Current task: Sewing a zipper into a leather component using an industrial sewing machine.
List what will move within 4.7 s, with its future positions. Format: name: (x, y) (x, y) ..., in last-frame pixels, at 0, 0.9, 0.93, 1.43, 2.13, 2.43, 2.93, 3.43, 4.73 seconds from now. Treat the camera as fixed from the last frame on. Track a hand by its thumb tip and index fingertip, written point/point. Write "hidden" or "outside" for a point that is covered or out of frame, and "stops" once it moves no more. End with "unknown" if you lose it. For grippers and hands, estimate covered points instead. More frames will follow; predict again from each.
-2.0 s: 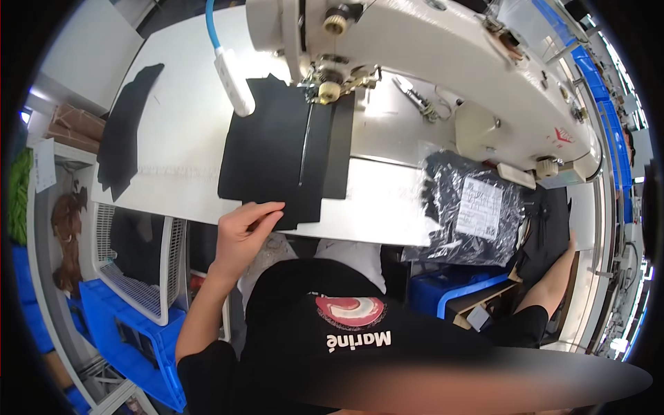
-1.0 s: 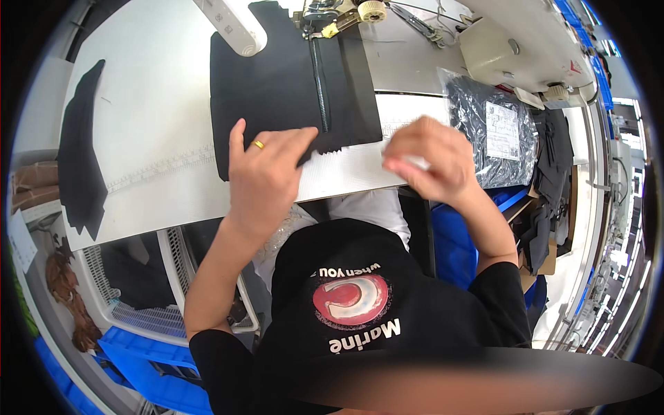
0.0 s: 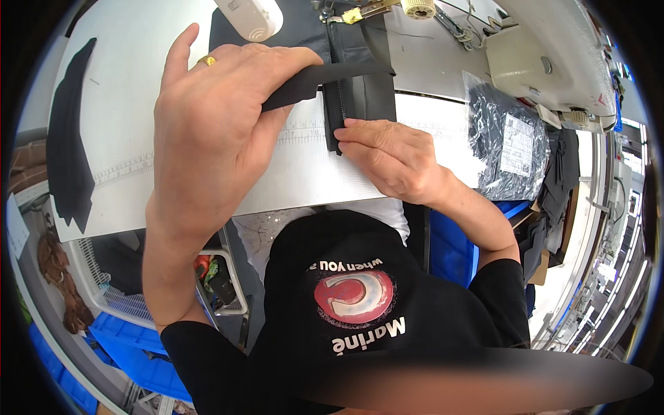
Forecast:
black panel with zipper: (301, 39) (294, 91) (294, 90) (295, 92) (295, 91) (295, 91) (296, 83) (311, 106) (310, 110)
left hand: (283, 83)/(309, 63) (310, 172)/(323, 149) (310, 173)/(324, 148) (314, 179)/(332, 149) (317, 180)/(328, 151) (317, 184)/(329, 150) (327, 157)/(321, 112) (307, 94)/(314, 69) (314, 97)/(323, 67)
right hand: (358, 155)/(349, 143) (342, 203)/(344, 182) (342, 203)/(344, 183) (341, 204)/(343, 185) (344, 203)/(343, 185) (355, 207)/(350, 186) (357, 167)/(340, 138) stops

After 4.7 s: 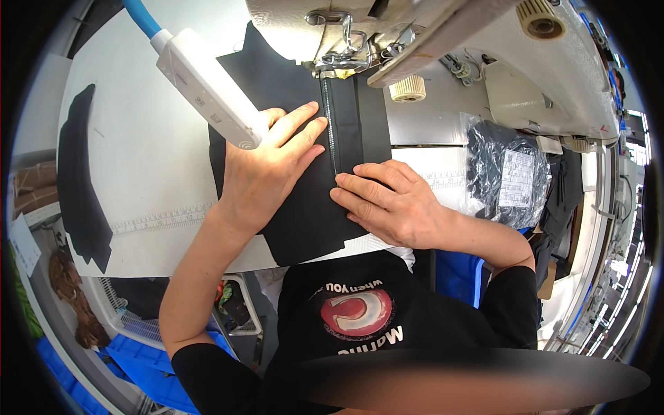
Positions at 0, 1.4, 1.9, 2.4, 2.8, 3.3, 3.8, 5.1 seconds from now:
black panel with zipper: (311, 166) (313, 148) (312, 145) (313, 146) (314, 147) (312, 143) (319, 132) (313, 111)
left hand: (314, 151)/(321, 121) (326, 164)/(320, 116) (327, 162)/(319, 116) (325, 160)/(320, 114) (326, 165)/(319, 117) (326, 161)/(319, 113) (323, 147)/(320, 101) (320, 124)/(318, 90)
right hand: (358, 215)/(341, 193) (426, 39)/(432, 40) (408, 61)/(406, 47) (367, 198)/(343, 184) (367, 204)/(344, 186) (365, 198)/(343, 185) (362, 185)/(342, 171) (355, 162)/(335, 146)

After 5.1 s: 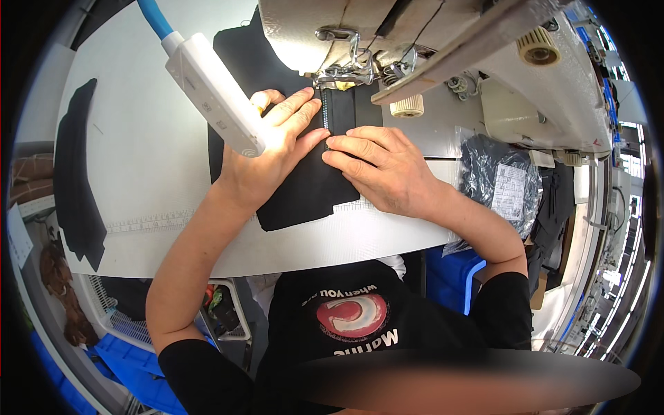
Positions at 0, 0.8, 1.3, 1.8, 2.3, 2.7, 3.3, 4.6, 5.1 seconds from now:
black panel with zipper: (311, 120) (311, 117) (309, 120) (309, 113) (308, 111) (300, 96) (294, 94) (287, 82) (287, 81)
left hand: (318, 134)/(318, 100) (307, 129)/(311, 102) (314, 158)/(314, 120) (315, 158)/(311, 121) (311, 155)/(305, 119) (309, 152)/(311, 120) (315, 158)/(319, 122) (318, 140)/(321, 108) (318, 143)/(322, 109)
right hand: (350, 172)/(332, 156) (346, 164)/(332, 147) (360, 149)/(352, 133) (347, 165)/(333, 147) (346, 162)/(331, 145) (343, 154)/(331, 135) (348, 134)/(333, 117) (372, 85)/(360, 91) (365, 82)/(348, 82)

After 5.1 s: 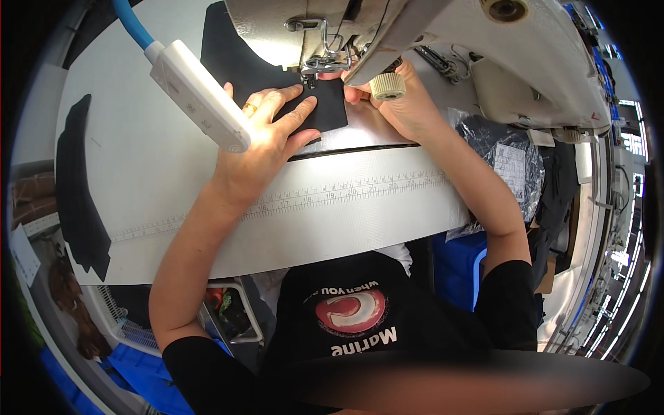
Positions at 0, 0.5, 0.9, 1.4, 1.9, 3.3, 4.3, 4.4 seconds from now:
black panel with zipper: (275, 79) (272, 79) (269, 73) (267, 71) (268, 76) (371, 87) (360, 107) (358, 108)
left hand: (311, 138)/(312, 103) (312, 137)/(310, 104) (309, 126)/(307, 94) (308, 125)/(306, 93) (310, 126)/(306, 94) (344, 157)/(348, 125) (280, 117)/(293, 95) (280, 117)/(294, 97)
right hand: (351, 73)/(335, 74) (619, 86)/(619, 86) (614, 96)/(610, 94) (613, 91)/(609, 91) (608, 109)/(596, 106) (464, 96)/(457, 76) unknown

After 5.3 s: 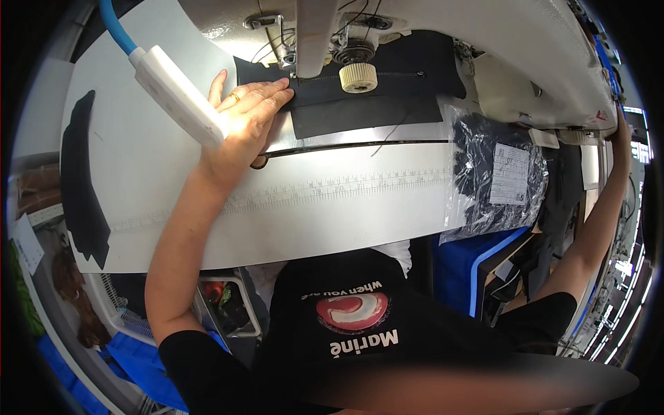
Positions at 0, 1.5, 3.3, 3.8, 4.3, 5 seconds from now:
black panel with zipper: (353, 100) (352, 95) (348, 116) (350, 99) (352, 99) (374, 110)
left hand: (271, 107)/(285, 94) (275, 106)/(286, 94) (283, 154)/(291, 135) (301, 101)/(289, 117) (298, 90)/(273, 114) (290, 154)/(304, 142)
right hand: (618, 107)/(613, 104) (620, 110)/(617, 105) (377, 202)/(373, 175) (326, 196)/(307, 154) (318, 194)/(300, 145) (399, 100)/(403, 85)

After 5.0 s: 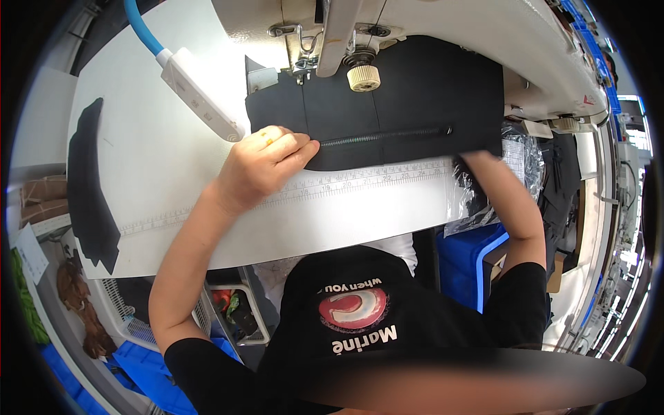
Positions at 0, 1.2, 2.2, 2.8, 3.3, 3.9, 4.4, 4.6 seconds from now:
black panel with zipper: (373, 112) (377, 83) (373, 83) (368, 78) (372, 76) stops
sewing machine handwheel: hidden (609, 100) (611, 100) (608, 110) (608, 113) (606, 101) (606, 117) hidden
left hand: (298, 156)/(310, 143) (284, 112)/(295, 95) (285, 110)/(295, 92) (282, 108)/(298, 92) (285, 111)/(296, 94) stops
right hand: (396, 102)/(400, 88) (613, 85)/(610, 88) (611, 97)/(604, 92) (611, 105)/(603, 97) (609, 108)/(603, 100) (605, 87)/(599, 86) (612, 133)/(608, 125) (492, 116)/(484, 100)

